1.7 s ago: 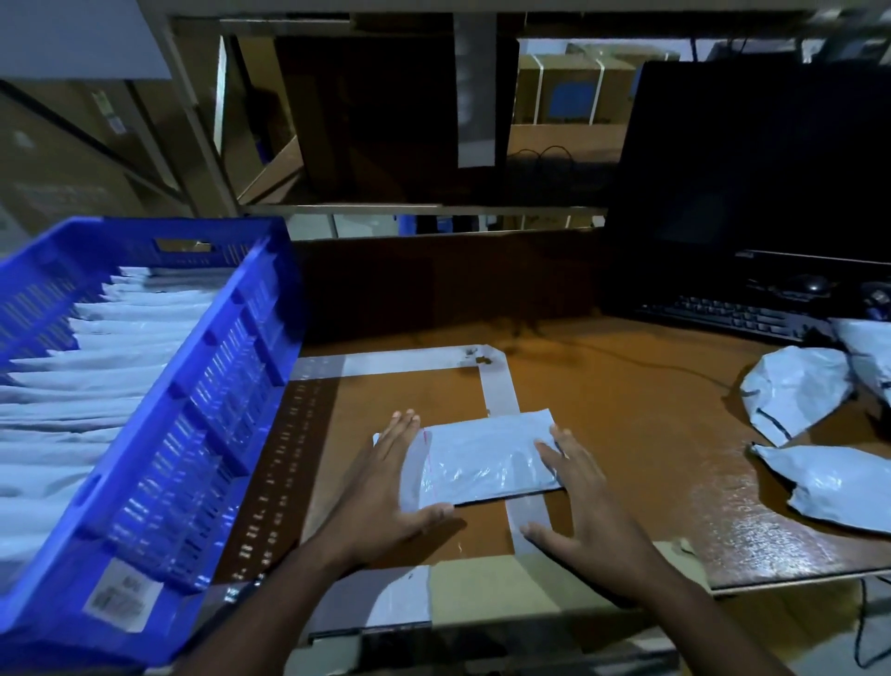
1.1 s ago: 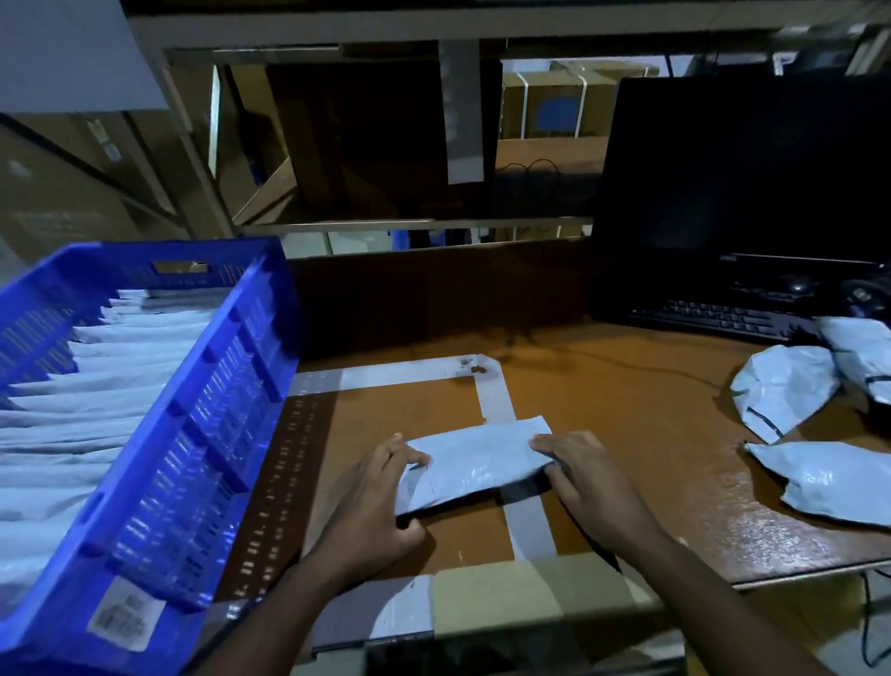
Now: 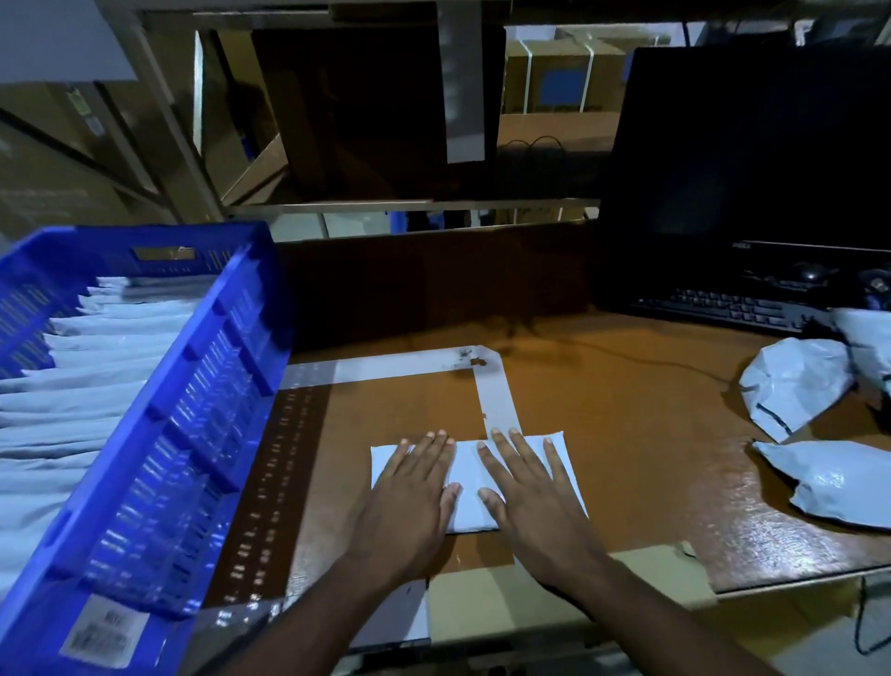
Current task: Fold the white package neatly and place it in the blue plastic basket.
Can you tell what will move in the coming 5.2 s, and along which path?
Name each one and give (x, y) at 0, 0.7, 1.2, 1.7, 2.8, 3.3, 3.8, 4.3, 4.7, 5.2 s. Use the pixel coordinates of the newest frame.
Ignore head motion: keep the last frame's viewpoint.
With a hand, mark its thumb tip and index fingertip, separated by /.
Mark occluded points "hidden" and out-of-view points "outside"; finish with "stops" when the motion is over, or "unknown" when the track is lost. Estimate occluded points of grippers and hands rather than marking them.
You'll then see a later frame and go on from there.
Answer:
white plastic mailer package: (473, 482) (472, 497) (473, 482) (469, 482) (466, 480) (471, 487) (464, 511) (425, 497) (322, 496) outside
left hand: (457, 480)/(450, 442) (437, 506)/(418, 451) (440, 485)/(420, 426) (458, 511)/(449, 466) (444, 496)/(415, 435) (430, 490)/(416, 435) (396, 496)/(363, 430) (345, 440)/(349, 409) (152, 424)/(173, 375) outside
right hand: (482, 486)/(482, 448) (520, 492)/(533, 437) (517, 480)/(535, 425) (486, 494)/(485, 470) (488, 496)/(503, 433) (518, 496)/(540, 440) (515, 511)/(564, 430) (522, 502)/(521, 470) (465, 491)/(458, 465) outside

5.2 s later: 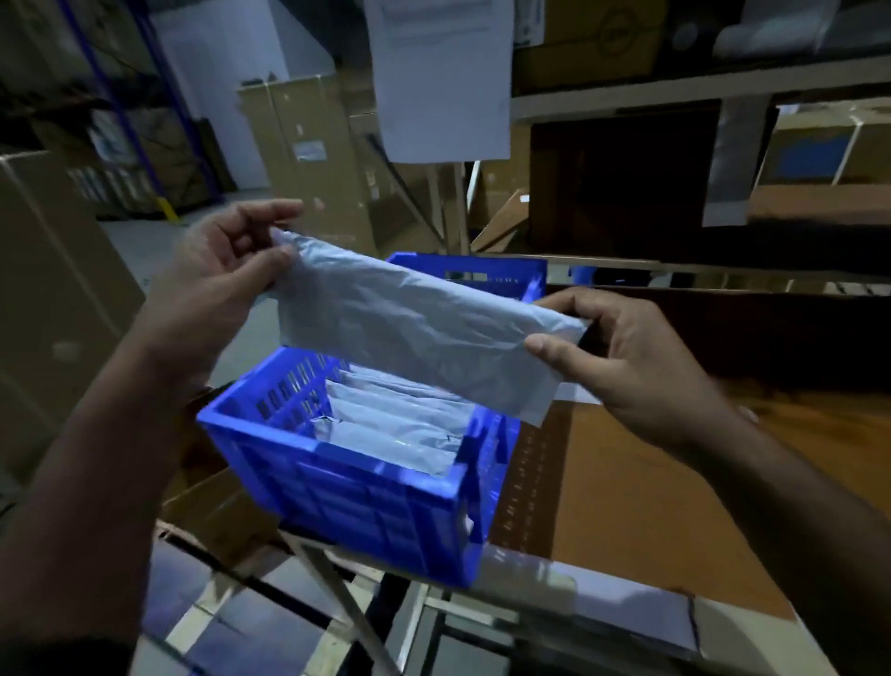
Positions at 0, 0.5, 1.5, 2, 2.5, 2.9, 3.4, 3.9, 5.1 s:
white plastic mailer package: (418, 329) (347, 397) (333, 358) (354, 461) (360, 465) (366, 465) (375, 472) (383, 472) hidden
left hand: (296, 252)/(305, 211) (297, 356)/(303, 333) unknown
right hand: (531, 340)/(521, 321) (394, 400)/(396, 356) (364, 383)/(372, 363) (383, 478)/(392, 453) (418, 477)/(411, 459) (409, 483)/(408, 435) (434, 443)/(430, 419) (440, 446)/(443, 449) (820, 508)/(852, 506)

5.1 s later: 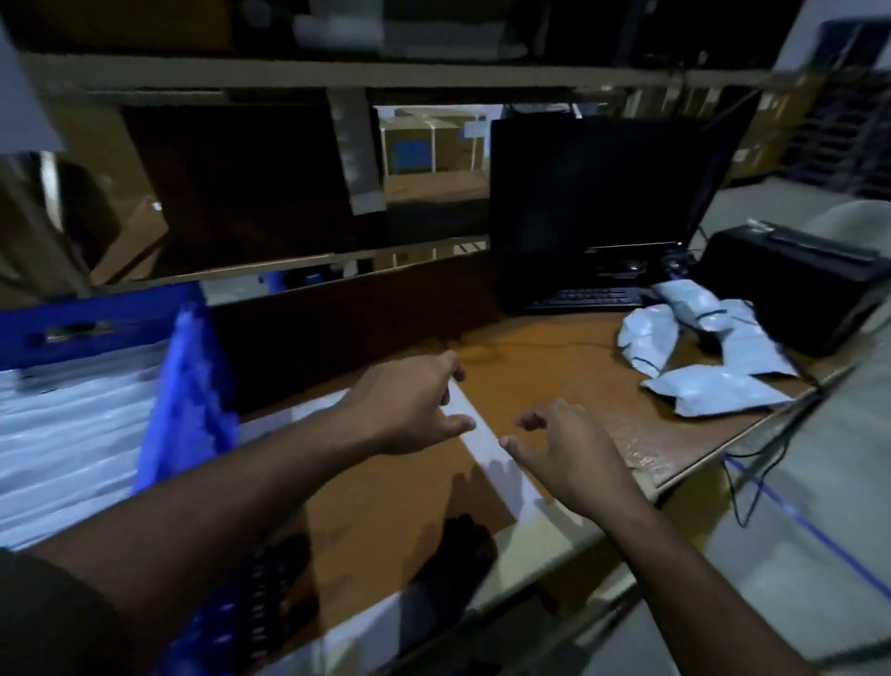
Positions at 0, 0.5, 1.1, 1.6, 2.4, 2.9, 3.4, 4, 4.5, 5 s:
white plastic mailer package: (717, 389) (747, 362) (671, 366) (513, 427) (487, 442) (500, 433) stops
left hand: (481, 417)/(470, 369) (644, 391)/(626, 377) (580, 394)/(581, 403) (405, 445)/(372, 448) (472, 489)/(451, 450) (468, 467)/(450, 432) (470, 485)/(446, 445) (479, 486)/(462, 446) (476, 489)/(461, 454) (488, 490)/(468, 461)
right hand: (500, 435)/(515, 419) (659, 398)/(674, 369) (608, 412)/(600, 386) (510, 452)/(493, 426) (494, 484)/(471, 450) (485, 465)/(472, 442) (495, 469)/(484, 430) (502, 463)/(481, 450) (503, 467)/(485, 453) (505, 473)/(484, 450)

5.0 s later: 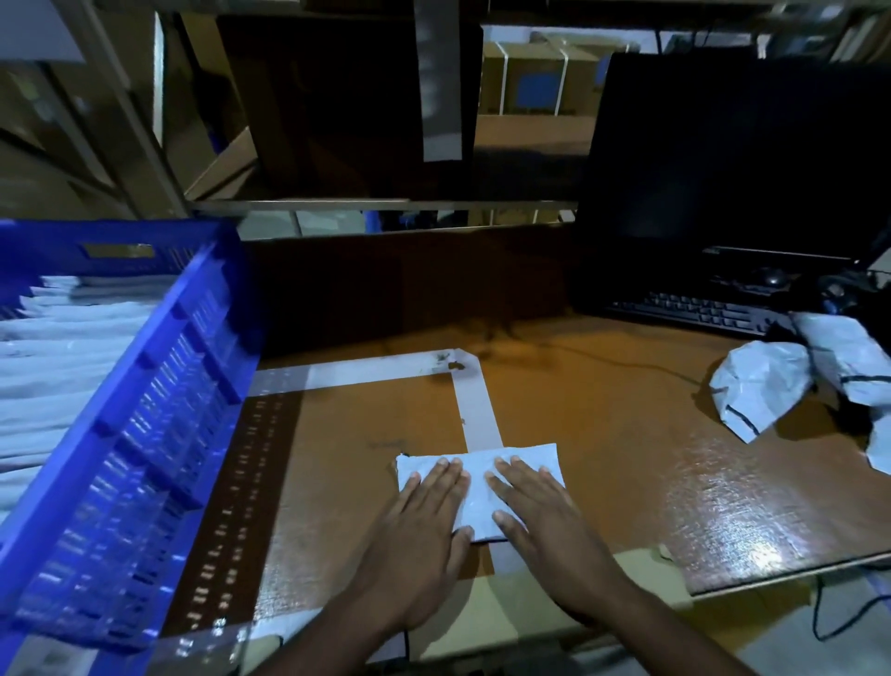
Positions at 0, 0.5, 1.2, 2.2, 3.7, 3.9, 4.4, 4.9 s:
white plastic mailer package: (479, 492) (476, 491) (482, 492) (471, 490) (482, 467) (465, 476) (471, 477) (473, 477)
left hand: (471, 525)/(465, 478) (466, 489)/(450, 438) (457, 486)/(430, 432) (466, 480)/(454, 434) (429, 466)/(409, 424) (418, 470)/(379, 421) (455, 484)/(446, 437) (454, 491)/(435, 437)
right hand: (496, 513)/(487, 473) (494, 485)/(498, 440) (505, 491)/(525, 433) (481, 476)/(485, 440) (544, 409)/(539, 394) (501, 444)/(504, 408) (465, 480)/(468, 439) (489, 490)/(508, 430)

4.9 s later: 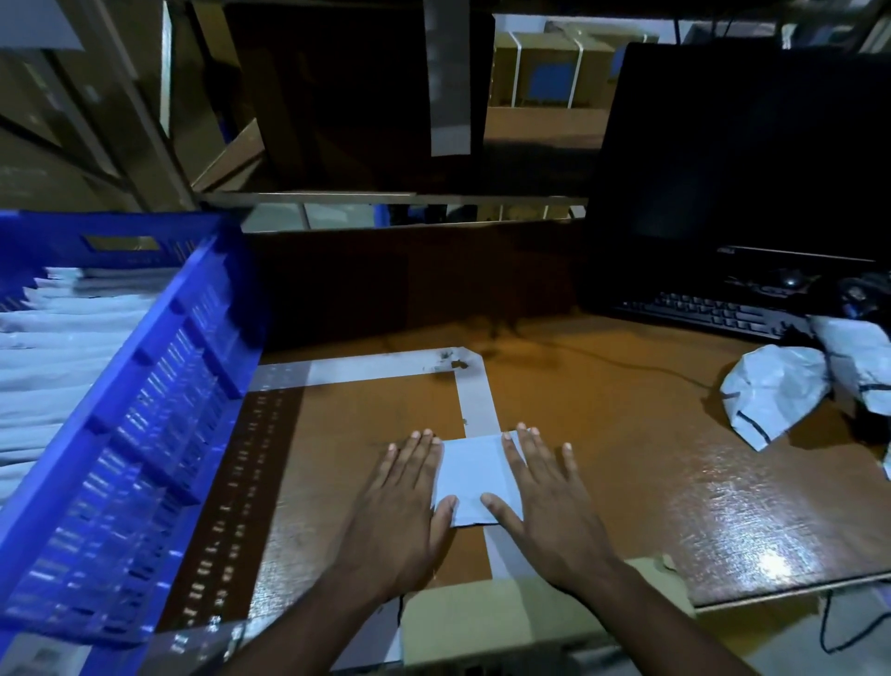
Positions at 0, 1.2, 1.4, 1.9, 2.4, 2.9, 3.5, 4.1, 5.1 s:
white plastic mailer package: (473, 481) (463, 487) (464, 490) (467, 497) (456, 508) (450, 506) (298, 523) outside outside
left hand: (453, 495)/(436, 438) (449, 502)/(446, 458) (447, 510)/(434, 453) (424, 521)/(399, 444) (408, 560)/(406, 514) (394, 519)/(393, 497) (182, 528)/(174, 512) outside outside
right hand: (489, 494)/(511, 433) (468, 481)/(475, 434) (474, 489)/(495, 432) (508, 504)/(534, 446) (511, 552)/(509, 552) (514, 542)/(502, 523) (399, 479)/(391, 472) outside outside

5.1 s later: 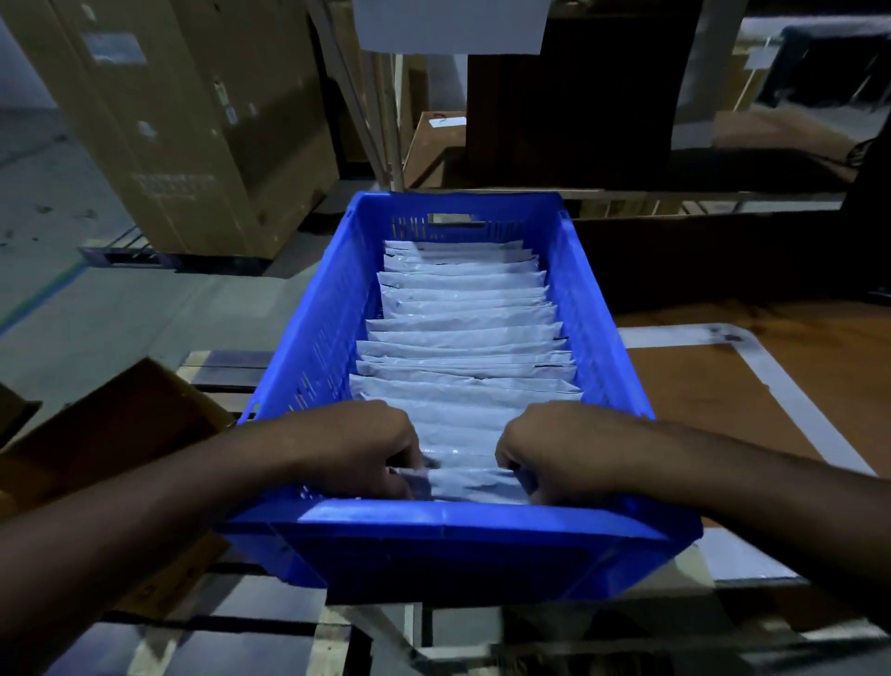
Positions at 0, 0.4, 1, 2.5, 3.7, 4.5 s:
left hand: (411, 489)/(406, 479) (401, 476)/(401, 477) (415, 468)/(416, 449) (433, 469)/(421, 420) (517, 372)/(492, 337) outside
right hand: (537, 482)/(535, 481) (534, 481)/(510, 484) (544, 462)/(538, 454) (529, 463)/(522, 409) (531, 409)/(550, 369) outside

